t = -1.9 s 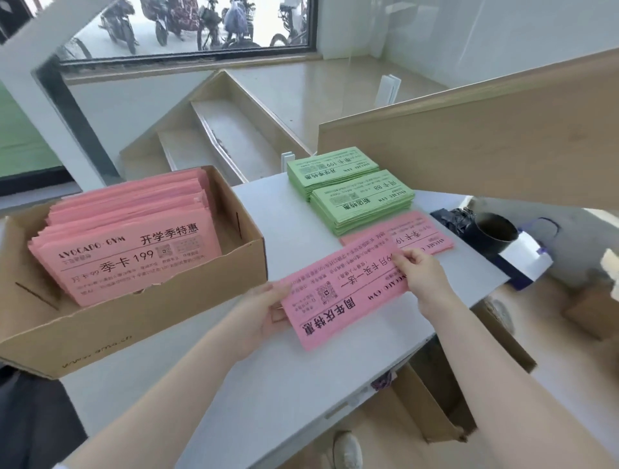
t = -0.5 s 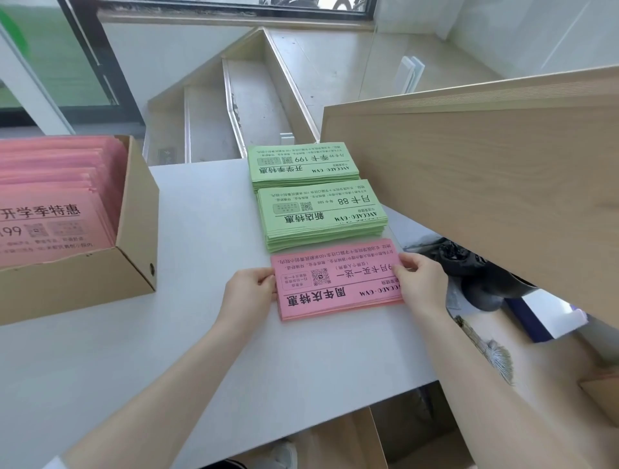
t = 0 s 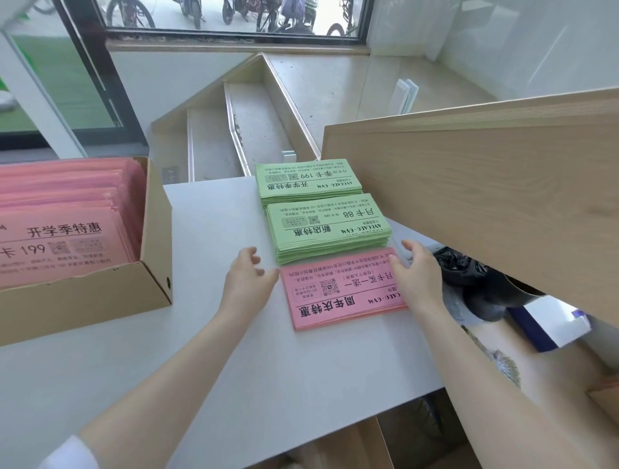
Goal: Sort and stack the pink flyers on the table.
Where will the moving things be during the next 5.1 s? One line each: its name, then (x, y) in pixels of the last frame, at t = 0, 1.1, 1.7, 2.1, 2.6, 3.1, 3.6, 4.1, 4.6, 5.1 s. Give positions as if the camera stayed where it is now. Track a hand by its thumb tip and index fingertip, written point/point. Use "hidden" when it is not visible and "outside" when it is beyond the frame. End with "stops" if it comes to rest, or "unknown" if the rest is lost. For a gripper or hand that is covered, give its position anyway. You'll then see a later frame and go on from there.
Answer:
pink back-to-school 199 flyer bundle: (53, 247) (53, 247) (53, 247) (53, 247) (53, 247) (53, 247) (78, 270) (68, 281) stops
left hand: (277, 265)/(256, 245) (280, 226)/(284, 210) (265, 180)/(273, 178) (270, 177)/(273, 174) (141, 191)/(156, 177) outside outside outside outside outside
right hand: (392, 255)/(402, 240) (374, 218)/(367, 214) (351, 177)/(345, 184) (350, 175)/(352, 182) (184, 198)/(164, 193) (24, 242)/(10, 210) (37, 251)/(38, 219) (16, 256)/(27, 233) (58, 257)/(21, 238) (39, 280)/(40, 261)

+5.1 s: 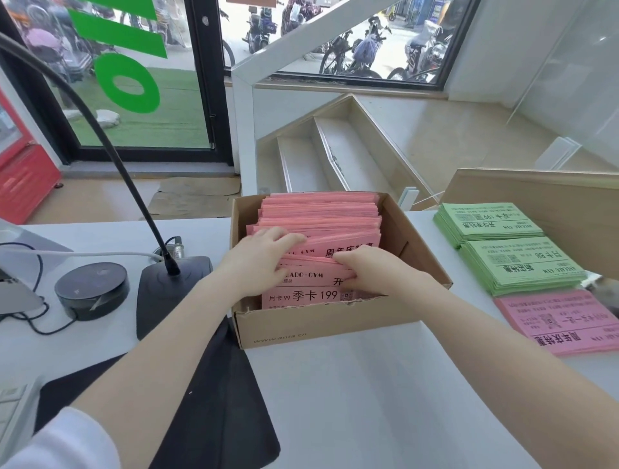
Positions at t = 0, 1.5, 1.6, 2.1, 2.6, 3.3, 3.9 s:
pink back-to-school 199 flyer bundle: (311, 285) (403, 376) (399, 385) (408, 377) (425, 370) (420, 324) (407, 311)
left hand: (290, 264)/(306, 233) (360, 404)/(354, 374) (359, 411)/(353, 380) (364, 400)/(366, 371) (429, 355)/(404, 315) (410, 331)/(413, 309) (384, 333)/(381, 302)
right hand: (339, 287)/(343, 272) (484, 399)/(489, 381) (467, 411)/(466, 387) (481, 392)/(484, 375) (451, 364)/(444, 345) (435, 338)/(445, 323) (437, 332)/(442, 318)

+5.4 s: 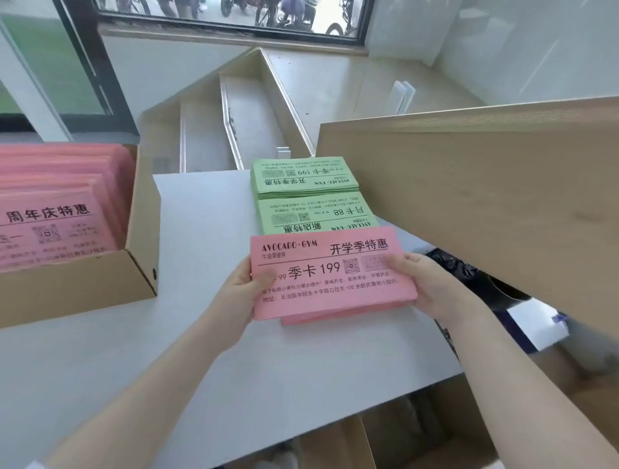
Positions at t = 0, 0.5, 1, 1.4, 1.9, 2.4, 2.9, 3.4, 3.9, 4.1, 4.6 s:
pink back-to-school 199 flyer bundle: (332, 272) (343, 280) (339, 280) (339, 280) (328, 281) (328, 281) (328, 281) (328, 281) (335, 279) stops
left hand: (276, 271)/(282, 253) (292, 273)/(289, 257) (289, 274)/(298, 257) (291, 281)/(287, 247) (223, 263)/(235, 241) outside outside (102, 275)/(112, 259) (260, 286)/(279, 281) stops
right hand: (379, 259)/(367, 259) (382, 272)/(382, 257) (386, 262)/(381, 253) (385, 268)/(385, 248) (296, 251)/(285, 251) (19, 198)/(3, 197) (6, 224)/(1, 194) (225, 261)/(225, 252) (289, 285)/(313, 277) (308, 275)/(320, 294) (316, 284)/(306, 296)

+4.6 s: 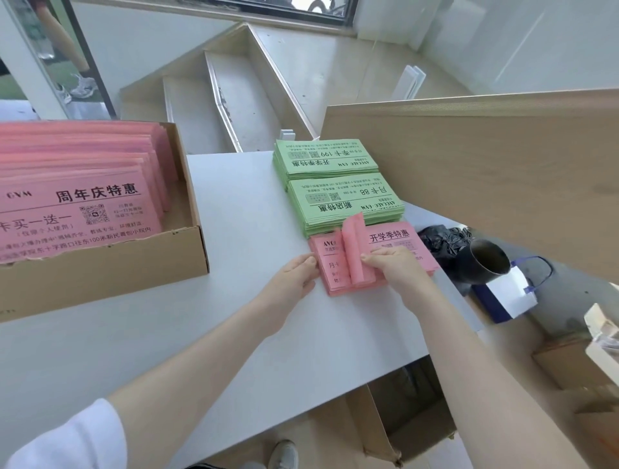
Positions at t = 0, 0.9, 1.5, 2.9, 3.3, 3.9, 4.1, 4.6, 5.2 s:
left hand: (313, 259)/(327, 256) (303, 239)/(324, 242) (300, 248)/(315, 248) (307, 251)/(320, 245) (307, 253)/(321, 245) (328, 259)/(333, 242) (322, 257)/(324, 243) (338, 252)/(345, 228) (332, 245)/(343, 241)
right hand: (359, 258)/(353, 268) (344, 256)/(353, 247) (361, 245)/(357, 247) (359, 247)/(353, 249) (359, 246)/(357, 247) (360, 248)/(359, 251) (361, 248)/(360, 250) (376, 244)/(367, 227) (359, 253)/(362, 239)

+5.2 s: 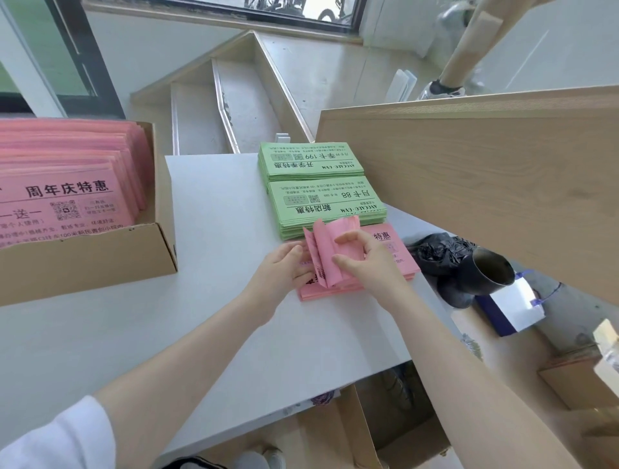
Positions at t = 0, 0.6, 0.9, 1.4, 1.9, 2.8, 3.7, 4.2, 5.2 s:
pink back-to-school 199 flyer bundle: (348, 251) (356, 249) (359, 249) (377, 262) (374, 253) (353, 288) (345, 262) (345, 260) (356, 258)
left hand: (302, 247)/(315, 243) (308, 256)/(306, 242) (333, 261)/(345, 251) (328, 224)/(342, 253) (343, 249)/(344, 228) (305, 295)/(308, 280) (304, 252)/(284, 236) (304, 244)/(306, 235) outside
right hand: (331, 256)/(334, 241) (348, 255)/(349, 238) (357, 251)/(360, 234) (390, 299)/(374, 271) (430, 301)/(441, 269) (395, 307)/(392, 284) (396, 252)/(400, 240) (401, 256)/(401, 240) (35, 196)/outside

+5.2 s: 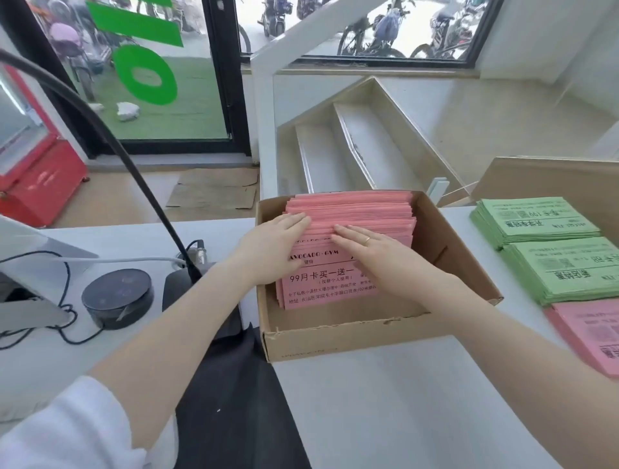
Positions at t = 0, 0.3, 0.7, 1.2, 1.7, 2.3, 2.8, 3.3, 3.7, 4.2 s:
pink anniversary flyer bundle: (324, 274) (324, 274) (349, 287) (346, 284) (447, 352) (414, 425) (435, 408) (431, 386) (481, 418) (536, 424)
left hand: (308, 255)/(311, 206) (308, 256)/(312, 203) (308, 259)/(311, 205) (319, 266)/(322, 253) (425, 379)/(421, 337) outside/(391, 445) (424, 466)/(412, 443) (416, 437)/(405, 398) (479, 423)/(506, 403) (599, 387)/(585, 367)
right hand: (359, 259)/(329, 229) (360, 269)/(336, 235) (342, 259)/(338, 231) (354, 273)/(364, 268) (488, 375)/(511, 361) outside/(495, 432) outside/(549, 441) (520, 430)/(507, 397) (562, 408)/(560, 365) outside

